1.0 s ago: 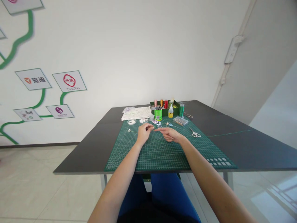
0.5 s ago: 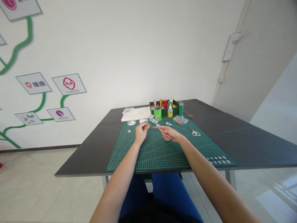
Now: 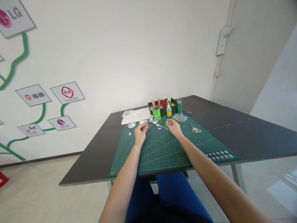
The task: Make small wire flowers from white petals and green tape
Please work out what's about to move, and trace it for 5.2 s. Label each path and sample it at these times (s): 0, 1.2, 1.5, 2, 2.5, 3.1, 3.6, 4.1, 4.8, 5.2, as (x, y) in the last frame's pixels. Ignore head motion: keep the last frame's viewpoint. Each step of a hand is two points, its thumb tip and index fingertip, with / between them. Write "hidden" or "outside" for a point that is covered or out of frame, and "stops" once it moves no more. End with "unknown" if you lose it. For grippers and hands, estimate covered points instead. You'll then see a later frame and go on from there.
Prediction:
pale blue wire flower with green stem: (154, 123) (156, 123) (156, 123) (156, 124) (156, 129) (162, 133) (163, 132) (158, 127) (156, 124) (154, 123)
left hand: (148, 126)/(148, 125) (149, 127)/(150, 127) (149, 128)/(150, 126) (148, 128)/(150, 127) (151, 132)/(153, 131) (155, 134)/(157, 135) (156, 134)/(158, 134) (152, 129)/(153, 128) (150, 128)/(151, 127) (148, 128)/(150, 126)
right hand: (167, 124)/(166, 121) (156, 131)/(152, 131) (156, 131)/(151, 131) (155, 132)/(151, 132) (158, 128)/(155, 129) (161, 123)/(157, 123) (160, 126)/(157, 125) (160, 130)/(157, 130) (160, 132)/(156, 133) (160, 133)/(156, 133)

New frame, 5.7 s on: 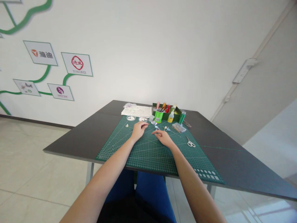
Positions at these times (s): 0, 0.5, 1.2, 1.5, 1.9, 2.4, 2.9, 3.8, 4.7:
pale blue wire flower with green stem: (154, 124) (153, 124) (155, 127) (157, 130) (159, 134) (162, 136) (161, 131) (156, 125) (156, 125)
left hand: (147, 126)/(149, 125) (145, 126)/(148, 125) (149, 128)/(150, 129) (151, 131)/(153, 132) (153, 134)/(154, 134) (156, 135)/(157, 136) (155, 131)/(155, 132) (149, 127)/(151, 127) (149, 128)/(151, 128)
right hand: (155, 135)/(152, 135) (153, 136)/(150, 137) (155, 136)/(150, 138) (159, 132)/(154, 134) (162, 126)/(156, 125) (160, 127)/(154, 126) (158, 130)/(154, 129) (155, 135)/(152, 136) (156, 136)/(152, 137)

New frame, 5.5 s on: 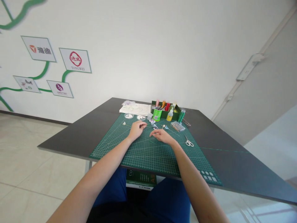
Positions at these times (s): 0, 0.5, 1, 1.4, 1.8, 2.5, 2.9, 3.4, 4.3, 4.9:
pale blue wire flower with green stem: (153, 123) (152, 123) (153, 123) (153, 124) (154, 123) (156, 123) (155, 123) (151, 119) (148, 130) (149, 126)
left hand: (145, 126)/(147, 125) (146, 125)/(148, 125) (146, 125)/(148, 125) (147, 126)/(149, 125) (147, 126)/(149, 125) (150, 124)/(152, 123) (150, 123)/(153, 122) (145, 121)/(146, 121) (139, 132)/(144, 129) (142, 128)/(145, 127)
right hand: (152, 135)/(150, 137) (155, 128)/(155, 127) (164, 126)/(165, 124) (152, 131)/(150, 124) (151, 131)/(149, 128) (154, 128)/(151, 128) (153, 128)/(151, 129) (149, 129)/(146, 129) (152, 139)/(146, 137) (153, 141)/(145, 138)

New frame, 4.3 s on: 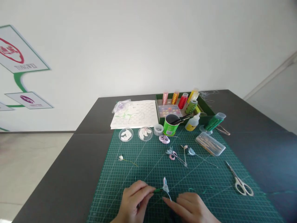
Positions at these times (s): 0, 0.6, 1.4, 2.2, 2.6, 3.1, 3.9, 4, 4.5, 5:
pale blue wire flower with green stem: (164, 187) (165, 176) (160, 176) (167, 174) (180, 185) (169, 169) (167, 168) (166, 166) (168, 167) (174, 179)
left hand: (149, 194)/(157, 190) (152, 184)/(159, 180) (146, 187)/(153, 182) (153, 178)/(158, 176) (166, 183)/(170, 184) (158, 180)/(160, 176) (154, 175)/(156, 169) (153, 173)/(155, 167) (153, 171)/(155, 170) (161, 183)/(164, 183)
right hand: (176, 210)/(164, 200) (180, 220)/(164, 215) unknown

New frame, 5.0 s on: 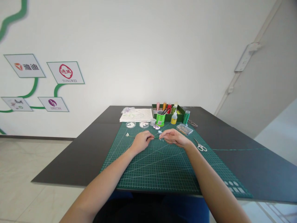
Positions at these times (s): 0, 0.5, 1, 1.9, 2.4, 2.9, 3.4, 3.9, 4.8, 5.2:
pale blue wire flower with green stem: (160, 135) (160, 134) (161, 141) (162, 141) (162, 140) (162, 140) (163, 139) (161, 135) (160, 131) (158, 128)
left hand: (153, 138)/(155, 139) (152, 137)/(154, 138) (154, 141)/(156, 142) (154, 140)/(157, 141) (154, 139)/(155, 140) (153, 139)/(155, 140) (154, 138)/(156, 139) (154, 135)/(155, 137) (153, 132)/(156, 133) (152, 132)/(154, 132)
right hand: (164, 137)/(160, 139) (166, 139)/(160, 139) (166, 136)/(157, 130) (166, 134)/(158, 128) (164, 134)/(157, 128) (162, 135)/(155, 130) (163, 137)/(155, 131) (161, 139)/(153, 135) (159, 141)/(151, 138) (159, 142)/(150, 138)

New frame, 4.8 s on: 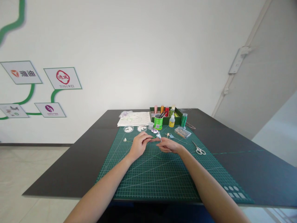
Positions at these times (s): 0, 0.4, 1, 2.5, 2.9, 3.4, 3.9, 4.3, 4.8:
pale blue wire flower with green stem: (158, 136) (156, 133) (154, 132) (153, 131) (153, 130) (152, 131) stops
left hand: (150, 138)/(154, 138) (149, 137)/(152, 137) (147, 135)/(149, 135) (145, 136)/(147, 135) (145, 136)/(147, 135) (146, 136)/(148, 136) (146, 136)/(148, 136) (145, 135)/(147, 135) (145, 137)/(147, 137)
right hand: (157, 146)/(149, 143) (157, 147)/(148, 143) (157, 146)/(150, 145) (163, 136)/(157, 134) (170, 133)/(170, 127) (151, 140)/(151, 127) (150, 138)/(147, 136) (151, 141)/(147, 140) (153, 145)/(148, 146)

